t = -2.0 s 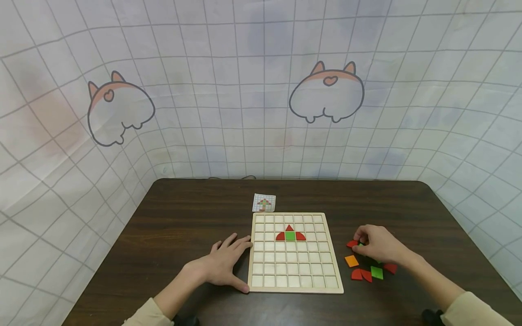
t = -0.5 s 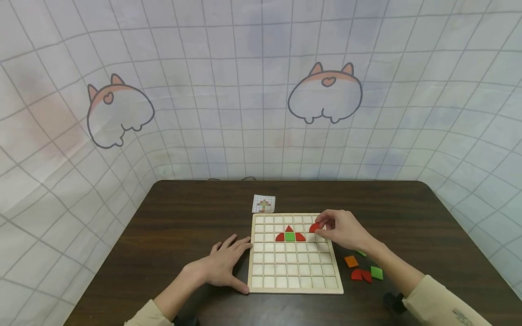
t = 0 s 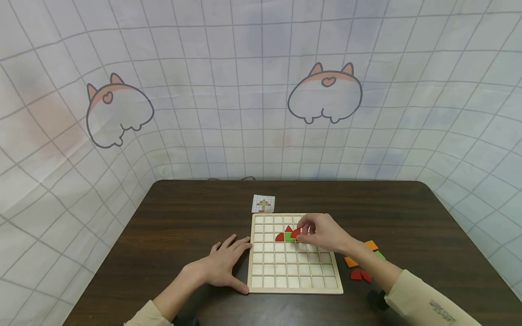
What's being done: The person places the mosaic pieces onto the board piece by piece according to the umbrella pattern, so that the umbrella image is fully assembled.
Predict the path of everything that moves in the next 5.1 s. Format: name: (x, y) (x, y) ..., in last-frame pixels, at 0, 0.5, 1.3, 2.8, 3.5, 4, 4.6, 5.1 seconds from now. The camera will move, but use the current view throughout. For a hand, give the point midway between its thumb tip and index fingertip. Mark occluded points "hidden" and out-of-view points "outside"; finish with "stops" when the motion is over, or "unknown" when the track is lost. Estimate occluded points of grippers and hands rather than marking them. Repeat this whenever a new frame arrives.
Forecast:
red quarter-circle mosaic piece: (296, 233) (279, 241) (269, 246) stops
right hand: (296, 232) (280, 237) (270, 243) (307, 246) (343, 243) (356, 245) (356, 245) (353, 242)

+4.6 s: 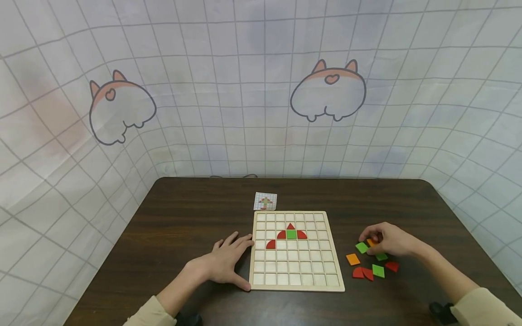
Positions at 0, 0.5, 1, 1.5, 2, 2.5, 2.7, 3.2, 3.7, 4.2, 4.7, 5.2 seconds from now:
green square mosaic piece: (362, 247) (358, 243) (342, 237) (322, 235) (310, 236) (296, 238) (293, 238) (286, 243) (281, 244) stops
right hand: (358, 244) (355, 241) (340, 236) (322, 233) (310, 234) (297, 237) (293, 237) (288, 241) (282, 241) (281, 241) (296, 234) (318, 231)

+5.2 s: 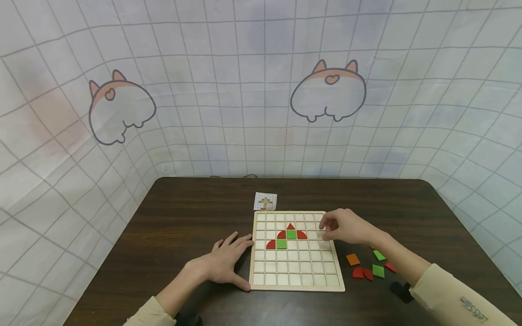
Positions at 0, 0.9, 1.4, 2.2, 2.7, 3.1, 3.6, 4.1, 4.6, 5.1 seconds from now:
orange square mosaic piece: (374, 243) (374, 243) (373, 243) (371, 239) (371, 237) (370, 236) (359, 231) (341, 231) (322, 232) (306, 238)
right hand: (319, 231) (358, 236) (368, 238) (368, 237) (367, 236) (367, 235) (356, 231) (339, 230) (322, 230) (307, 235)

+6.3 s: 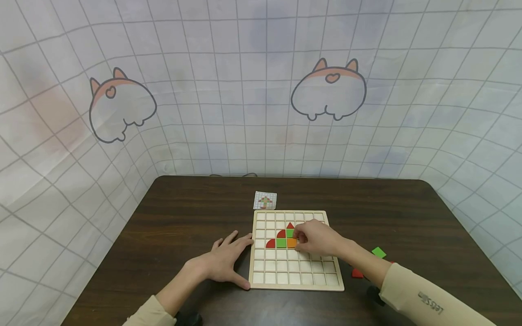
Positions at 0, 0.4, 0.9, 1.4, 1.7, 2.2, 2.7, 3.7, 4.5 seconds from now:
green square mosaic piece: (378, 253) (378, 253) (378, 253) (378, 253) (378, 253) (378, 253) (378, 252) (375, 249) (358, 240)
right hand: (293, 241) (297, 240) (309, 237) (327, 237) (338, 237) (359, 240) (371, 246) (370, 246) (354, 238)

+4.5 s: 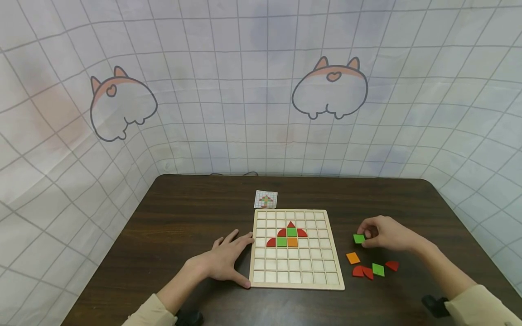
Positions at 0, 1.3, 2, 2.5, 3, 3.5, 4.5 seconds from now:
green square mosaic piece: (359, 239) (312, 240) (303, 241) stops
right hand: (355, 237) (311, 239) (302, 241) (302, 241) (313, 237) (334, 237) (352, 259)

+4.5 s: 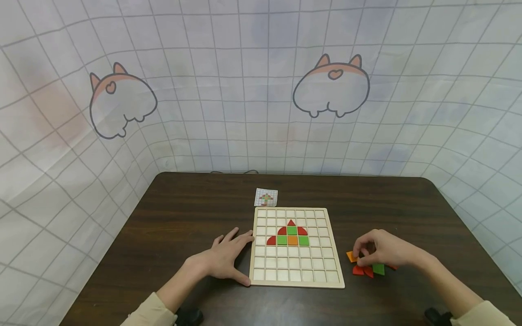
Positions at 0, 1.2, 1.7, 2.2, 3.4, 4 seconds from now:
red quarter-circle mosaic piece: (357, 270) (356, 264) (353, 259) (338, 249) (317, 240) (314, 241)
right hand: (352, 257) (350, 261) (348, 256) (336, 246) (315, 239) (314, 241)

